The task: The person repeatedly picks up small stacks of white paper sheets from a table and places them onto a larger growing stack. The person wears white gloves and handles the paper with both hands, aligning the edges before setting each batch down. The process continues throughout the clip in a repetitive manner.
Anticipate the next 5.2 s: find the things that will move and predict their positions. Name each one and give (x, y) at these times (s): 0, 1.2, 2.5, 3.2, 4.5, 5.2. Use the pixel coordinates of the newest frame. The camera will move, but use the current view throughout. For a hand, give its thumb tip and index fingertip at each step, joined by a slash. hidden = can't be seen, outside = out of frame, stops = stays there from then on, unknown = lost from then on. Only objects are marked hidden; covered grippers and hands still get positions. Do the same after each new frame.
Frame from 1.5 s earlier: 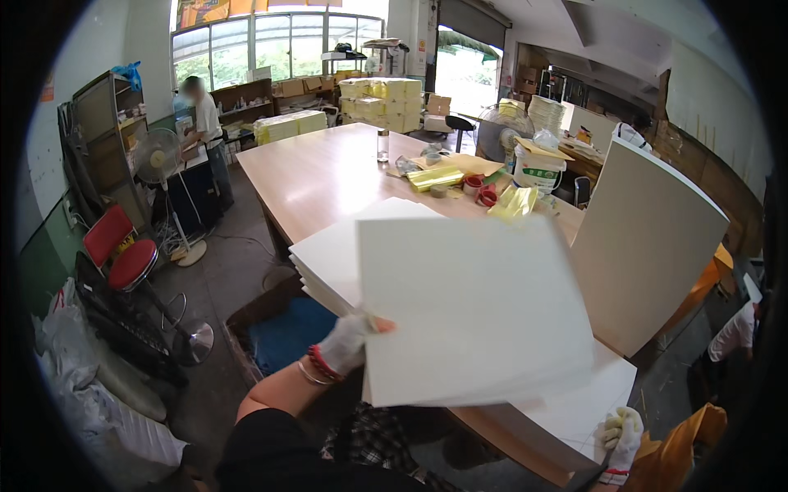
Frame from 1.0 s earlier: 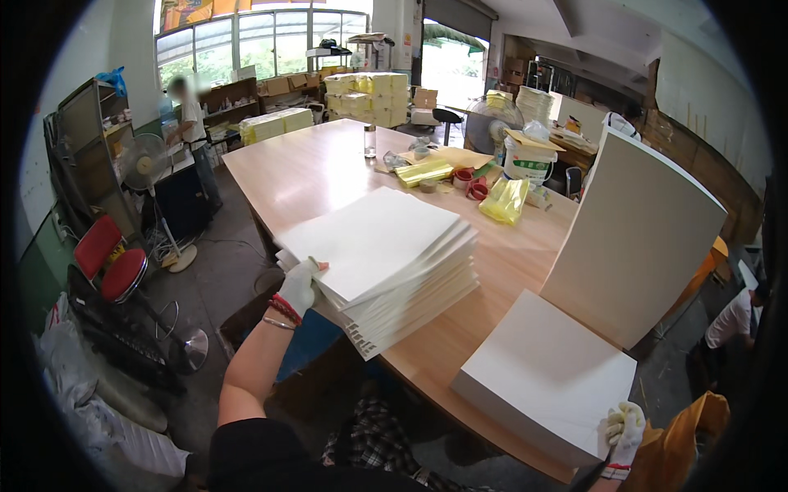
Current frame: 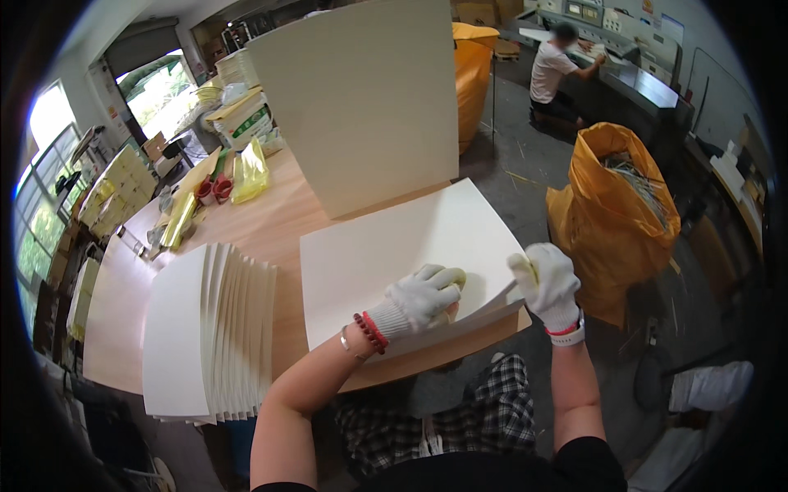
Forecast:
batch of white paper sheets: (404, 264) (392, 263) (393, 262) (384, 260) stops
left hand: (449, 307)/(448, 301) (457, 306)/(466, 270) (453, 304)/(465, 279) (456, 304)/(458, 273) (456, 299)/(468, 273) (450, 305)/(468, 285)
right hand: (512, 261)/(528, 270) (504, 241)/(506, 229) (507, 235)/(512, 246) (510, 234)/(511, 243) (510, 235)/(511, 234) (505, 241)/(507, 246)

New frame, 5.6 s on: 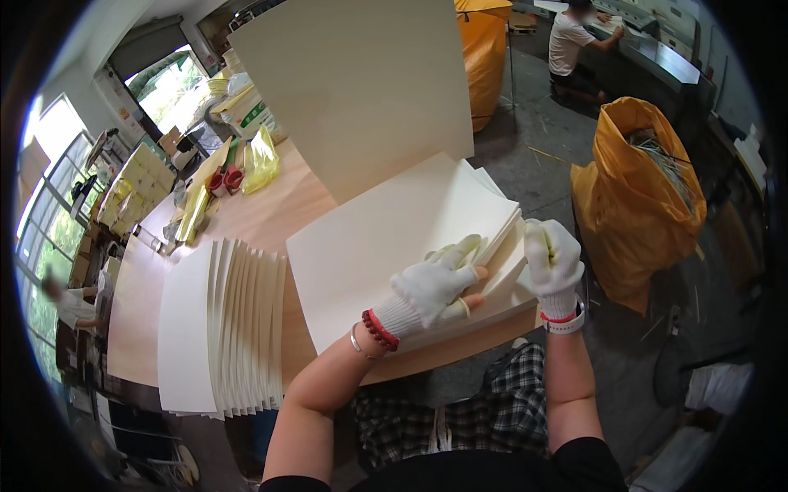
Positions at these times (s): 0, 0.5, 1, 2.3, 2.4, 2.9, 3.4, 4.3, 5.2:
batch of white paper sheets: (392, 248) (392, 250) (393, 250) (394, 248) (394, 249) (397, 247) (400, 231) (161, 320) (181, 327)
left hand: (471, 300)/(482, 273) (465, 296)/(490, 272) (470, 302)/(491, 271) (472, 310)/(486, 281) (473, 313)/(485, 282) (471, 298)/(501, 268) (358, 277)/(349, 248) (177, 402)/(176, 391) (323, 400)/(302, 380)
right hand: (528, 235)/(528, 237) (525, 240)/(525, 233) (527, 236)/(525, 230) (527, 232)/(526, 228) (528, 234)/(525, 230) (565, 206)/(535, 233) (509, 235)/(504, 214) (523, 212)/(516, 221) (558, 265)/(553, 255)

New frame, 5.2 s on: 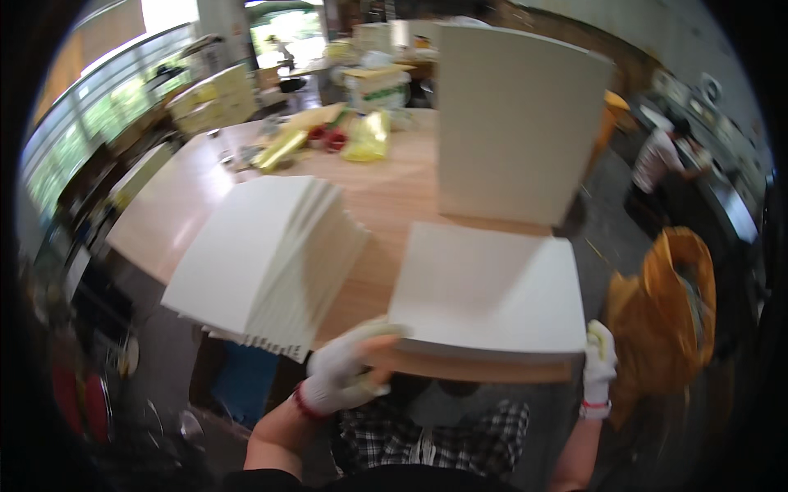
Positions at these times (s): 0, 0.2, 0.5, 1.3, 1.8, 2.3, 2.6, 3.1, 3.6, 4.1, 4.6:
left hand: (385, 365)/(385, 339) (497, 352)/(509, 342) (521, 335)/(521, 330) (522, 338)/(543, 315) (522, 346)/(538, 324) (519, 339)/(538, 325) (525, 345)/(537, 322) (519, 332)/(543, 324) (525, 337)/(546, 315) (528, 343)/(547, 318) (525, 336)/(546, 322)
right hand: (594, 336)/(592, 327) (580, 350)/(583, 346) (578, 307)/(585, 316) (589, 300)/(592, 293) (587, 300)/(590, 296) (586, 300)/(589, 297) (587, 302)/(591, 295) (588, 303)/(589, 307) stops

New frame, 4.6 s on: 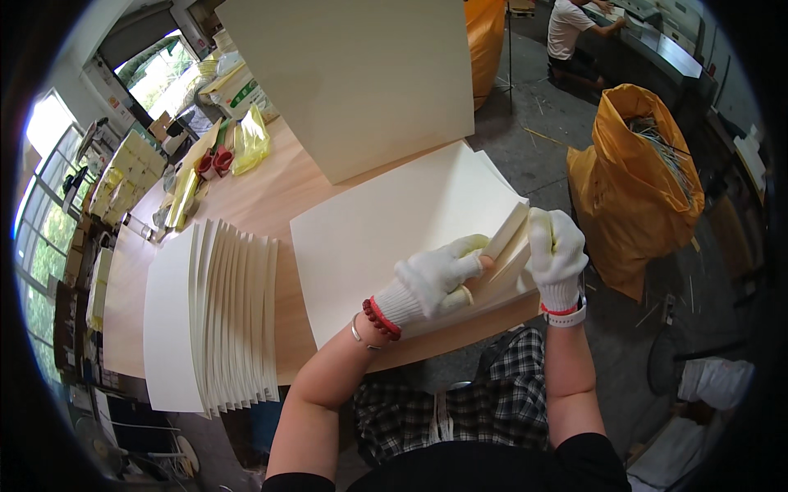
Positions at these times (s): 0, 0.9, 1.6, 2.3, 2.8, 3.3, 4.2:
left hand: (473, 289)/(491, 264) (481, 299)/(484, 267) (475, 286)/(484, 259) (473, 288)/(498, 260) (470, 287)/(506, 263) (473, 293)/(500, 262) (478, 290)/(502, 246)
right hand: (533, 219)/(533, 227) (536, 220)/(535, 221) (536, 228)/(534, 224) (536, 227)/(535, 224) (534, 236)/(531, 220) (534, 238)/(533, 221) (559, 209)/(541, 217)

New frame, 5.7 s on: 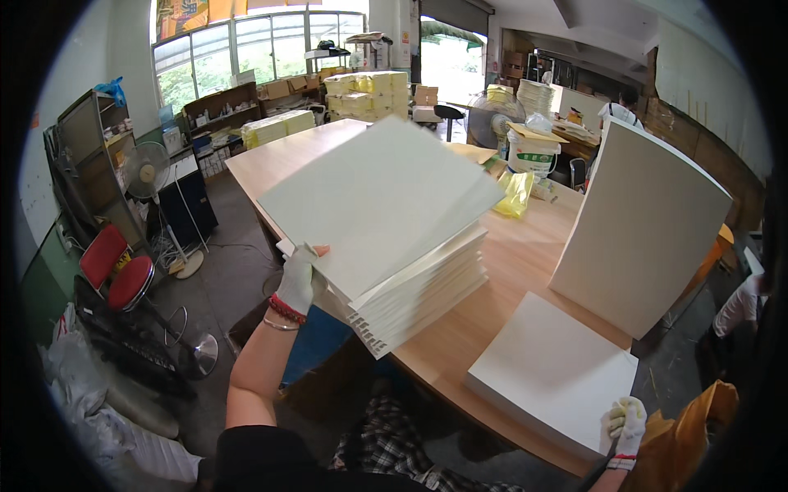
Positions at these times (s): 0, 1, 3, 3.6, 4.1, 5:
batch of white paper sheets: (379, 200) (386, 224) stops
left hand: (323, 248)/(331, 243) (557, 421)/(566, 417) (565, 422)/(587, 414) (567, 424)/(585, 416) (564, 426)/(583, 410) (568, 421)/(596, 416)
right hand: (630, 399)/(623, 402) (600, 454)/(602, 458) (633, 411)/(629, 415) stops

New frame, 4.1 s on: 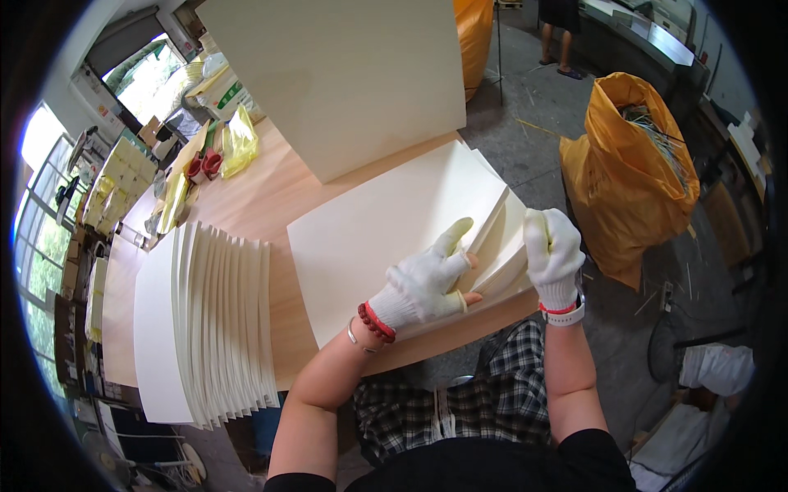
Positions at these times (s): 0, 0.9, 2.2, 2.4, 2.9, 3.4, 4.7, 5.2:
left hand: (469, 295)/(471, 263) (466, 290)/(491, 258) (474, 300)/(481, 267) (466, 297)/(491, 264) (477, 298)/(476, 263) (466, 288)/(493, 262) (469, 290)/(500, 259) (475, 302)/(489, 271)

